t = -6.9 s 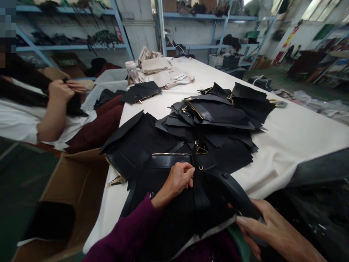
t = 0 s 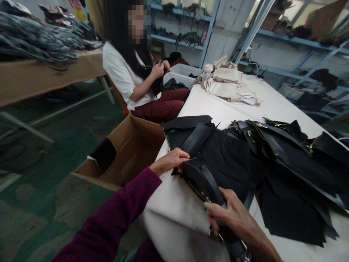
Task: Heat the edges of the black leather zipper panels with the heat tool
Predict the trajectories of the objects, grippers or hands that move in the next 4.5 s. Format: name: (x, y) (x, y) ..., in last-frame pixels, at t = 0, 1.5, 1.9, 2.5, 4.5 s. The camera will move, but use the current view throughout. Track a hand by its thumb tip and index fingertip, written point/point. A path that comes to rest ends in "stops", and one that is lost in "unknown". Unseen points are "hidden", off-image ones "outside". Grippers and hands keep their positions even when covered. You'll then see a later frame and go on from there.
black handheld heat tool: (210, 188) hidden hidden (233, 213) (280, 247)
black leather zipper panel: (222, 156) (215, 102) stops
black leather zipper panel: (181, 127) (193, 149) (210, 166) (223, 164) (213, 166)
left hand: (191, 162)/(186, 166) (203, 123)/(201, 118) (198, 139)/(187, 142) (209, 162)/(201, 170) (224, 206)/(236, 208)

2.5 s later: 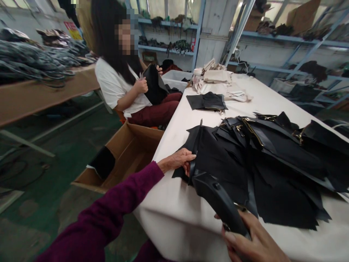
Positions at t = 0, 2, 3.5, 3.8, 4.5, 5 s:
black handheld heat tool: (221, 202) (267, 230) hidden hidden hidden (207, 162)
black leather zipper panel: (213, 159) (205, 162) (212, 155) (202, 192) (200, 185) (194, 187)
left hand: (198, 157)/(192, 166) (216, 198)/(227, 198) (216, 160)/(217, 164) (199, 165)/(201, 159) (180, 155)/(184, 156) (178, 160)/(183, 160)
right hand: (220, 223)/(216, 216) (271, 254)/outside unknown

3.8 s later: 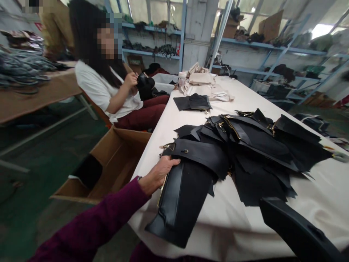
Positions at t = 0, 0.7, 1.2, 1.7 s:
black leather zipper panel: (188, 186) (186, 180) (177, 179) (175, 178)
left hand: (184, 160)/(185, 155) (167, 154)/(171, 155) (164, 158)/(169, 157) (164, 157)/(169, 158)

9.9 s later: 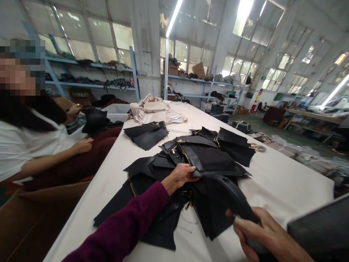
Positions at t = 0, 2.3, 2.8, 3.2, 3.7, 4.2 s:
black handheld heat tool: hidden (212, 205) (185, 185) (186, 186) (203, 186) (195, 219)
black leather zipper panel: (212, 191) (188, 195) (186, 199) (187, 200) (190, 197) (200, 190)
left hand: (196, 167)/(194, 170) (164, 179)/(164, 184) (166, 180)/(168, 176) (166, 181)/(168, 176) (165, 185)/(163, 172) (165, 179)/(170, 181)

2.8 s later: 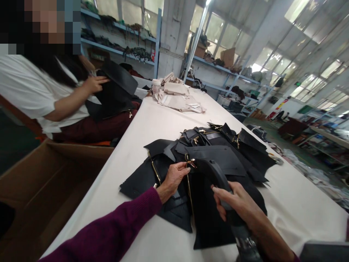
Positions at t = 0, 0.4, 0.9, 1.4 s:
black handheld heat tool: (221, 182) (225, 185) (248, 191) (229, 218)
black leather zipper panel: (212, 193) (213, 194) (218, 193) (226, 189)
right hand: (211, 186)/(217, 200) (217, 196)/(222, 209) (241, 201)/(240, 213) (226, 237)/(227, 245)

